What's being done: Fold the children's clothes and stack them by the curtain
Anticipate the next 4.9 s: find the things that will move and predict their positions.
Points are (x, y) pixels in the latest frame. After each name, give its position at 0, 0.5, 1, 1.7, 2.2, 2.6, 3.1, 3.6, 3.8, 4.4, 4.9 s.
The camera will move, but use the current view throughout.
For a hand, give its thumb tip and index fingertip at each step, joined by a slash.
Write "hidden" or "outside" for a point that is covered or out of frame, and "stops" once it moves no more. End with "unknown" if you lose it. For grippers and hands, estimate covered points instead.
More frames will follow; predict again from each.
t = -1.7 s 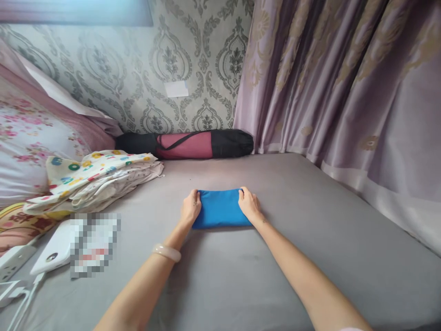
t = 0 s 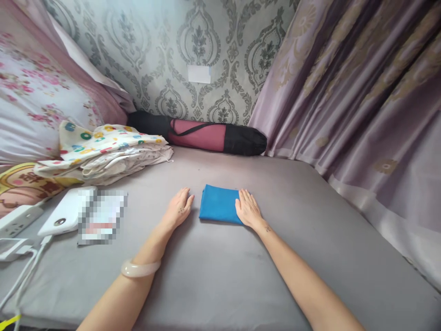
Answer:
blue child's T-shirt: (224, 204) (224, 204) (224, 204) (224, 204) (228, 206) (229, 205) (237, 176) (233, 198) stops
left hand: (193, 197)/(192, 190) (190, 197)/(191, 193) (190, 197)/(192, 193) (193, 196)/(193, 197) (208, 194)/(205, 197) (211, 195)/(206, 193) (210, 173)/(208, 171) (207, 182)/(207, 185) (224, 191)/(223, 183) (226, 207)/(227, 203) (223, 204)/(224, 209)
right hand: (237, 201)/(240, 192) (215, 197)/(216, 188) (210, 198)/(213, 189) (204, 194)/(206, 187) (251, 195)/(253, 202) (249, 200)/(253, 199) (264, 185)/(265, 180) (262, 189)/(257, 185) (244, 190)/(244, 181) (238, 204)/(237, 200) (245, 206)/(237, 208)

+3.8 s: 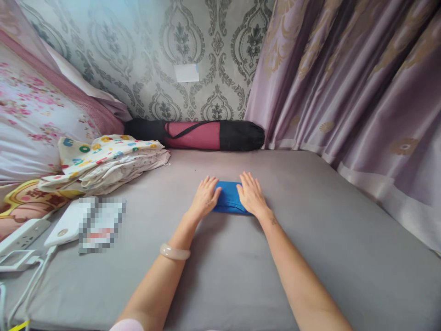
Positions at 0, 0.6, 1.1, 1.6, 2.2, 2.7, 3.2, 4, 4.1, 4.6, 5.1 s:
blue child's T-shirt: (229, 197) (229, 196) (230, 196) (228, 198) (228, 198) (228, 198) (228, 198) (235, 200) (238, 197) (305, 186) (332, 178)
left hand: (218, 190)/(218, 182) (222, 206)/(223, 202) (219, 204)/(220, 208) (208, 188)/(207, 198) (192, 182)/(196, 189) (200, 187)/(202, 189) (208, 194)/(202, 196) (216, 190)/(209, 194) (222, 185)/(215, 187) (282, 175)/(276, 171) (304, 185)/(304, 174)
right hand: (240, 187)/(241, 177) (234, 202)/(233, 198) (241, 204)/(234, 207) (221, 185)/(223, 176) (207, 187)/(212, 178) (208, 189)/(209, 182) (235, 195)/(242, 187) (252, 203)/(251, 198) (252, 202)/(253, 202) (318, 193)/(314, 186) (358, 183)/(347, 175)

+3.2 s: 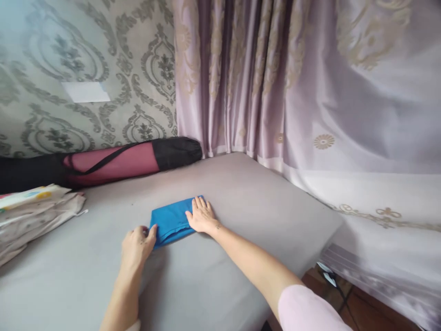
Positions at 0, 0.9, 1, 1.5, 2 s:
blue child's T-shirt: (177, 221) (186, 217) (188, 213) (238, 180) (254, 168)
left hand: (156, 225)/(149, 230) (164, 216)/(157, 224) (169, 207)/(162, 214) (221, 177)/(217, 175) (240, 179)/(238, 171)
right hand: (187, 212)/(193, 200) (204, 212)/(204, 208) (205, 211)/(205, 210) (250, 182)/(245, 177) (268, 166)/(262, 163)

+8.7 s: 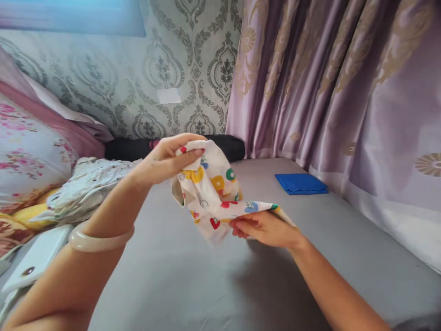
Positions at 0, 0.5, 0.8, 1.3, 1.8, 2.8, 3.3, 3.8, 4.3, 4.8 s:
white shirt with colorful letters: (215, 193) (233, 269) (233, 265) (272, 229) (233, 197) (214, 153) (190, 202) hidden (215, 237) (215, 222)
left hand: (204, 151)/(206, 144) (227, 212)/(235, 195) (208, 201)/(211, 177) (231, 223)/(236, 206) (182, 121)/(176, 125) (162, 102)/(167, 105) (101, 113)/(112, 108) outside/(22, 95) (189, 182)/(189, 186) (193, 177)/(193, 179)
right hand: (235, 223)/(228, 229) (236, 198)/(224, 178) unknown

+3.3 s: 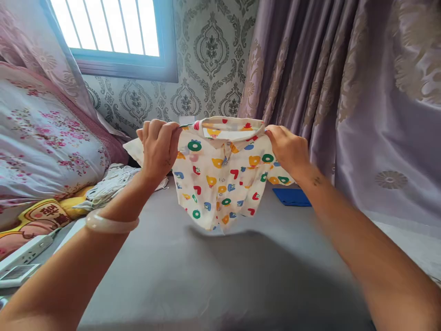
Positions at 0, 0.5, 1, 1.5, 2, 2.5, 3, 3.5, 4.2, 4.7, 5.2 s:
white shirt with colorful letters: (220, 177) (223, 198) (220, 235) (219, 225) (219, 227) (218, 224) (218, 218) (218, 217) (221, 217) (215, 223) (220, 218)
left hand: (179, 132)/(179, 130) (157, 123)/(158, 123) (199, 189)/(198, 192) (202, 186)/(201, 188) (210, 185)/(209, 188) (196, 192)/(192, 191) (182, 230)/(176, 236) (185, 238)/(182, 231) (178, 241)/(181, 241) (185, 201)/(179, 207) (211, 231)/(212, 219)
right hand: (266, 133)/(264, 132) (282, 127)/(273, 131) (237, 189)/(238, 193) (236, 187)/(236, 189) (229, 188)/(229, 188) (250, 189)/(250, 194) (260, 196)/(260, 195) (262, 242)/(256, 228) (269, 240)/(260, 238) (229, 230)/(227, 219) (245, 224)/(241, 216)

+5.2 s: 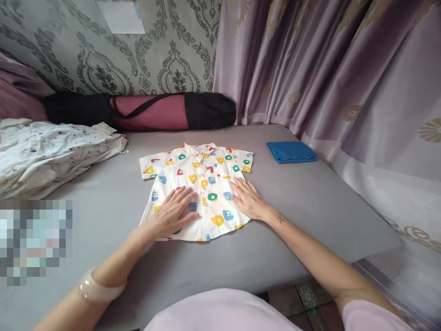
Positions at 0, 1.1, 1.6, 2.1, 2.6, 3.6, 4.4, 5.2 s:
white shirt with colorful letters: (200, 191) (200, 191) (196, 189) (200, 193) (197, 196) (189, 192) stops
left hand: (191, 207)/(192, 190) (245, 174)/(244, 170) (252, 159)/(249, 155) (219, 142)/(217, 143) (204, 153)/(201, 143) (246, 239)/(245, 211) (191, 222)/(193, 200) (193, 225)/(194, 209)
right hand: (233, 194)/(229, 182) (255, 212)/(253, 206) (254, 204)/(255, 210) (246, 213)/(241, 195) (236, 220)/(233, 224) (208, 155)/(217, 148) (208, 155)/(210, 148) (212, 195)/(213, 180)

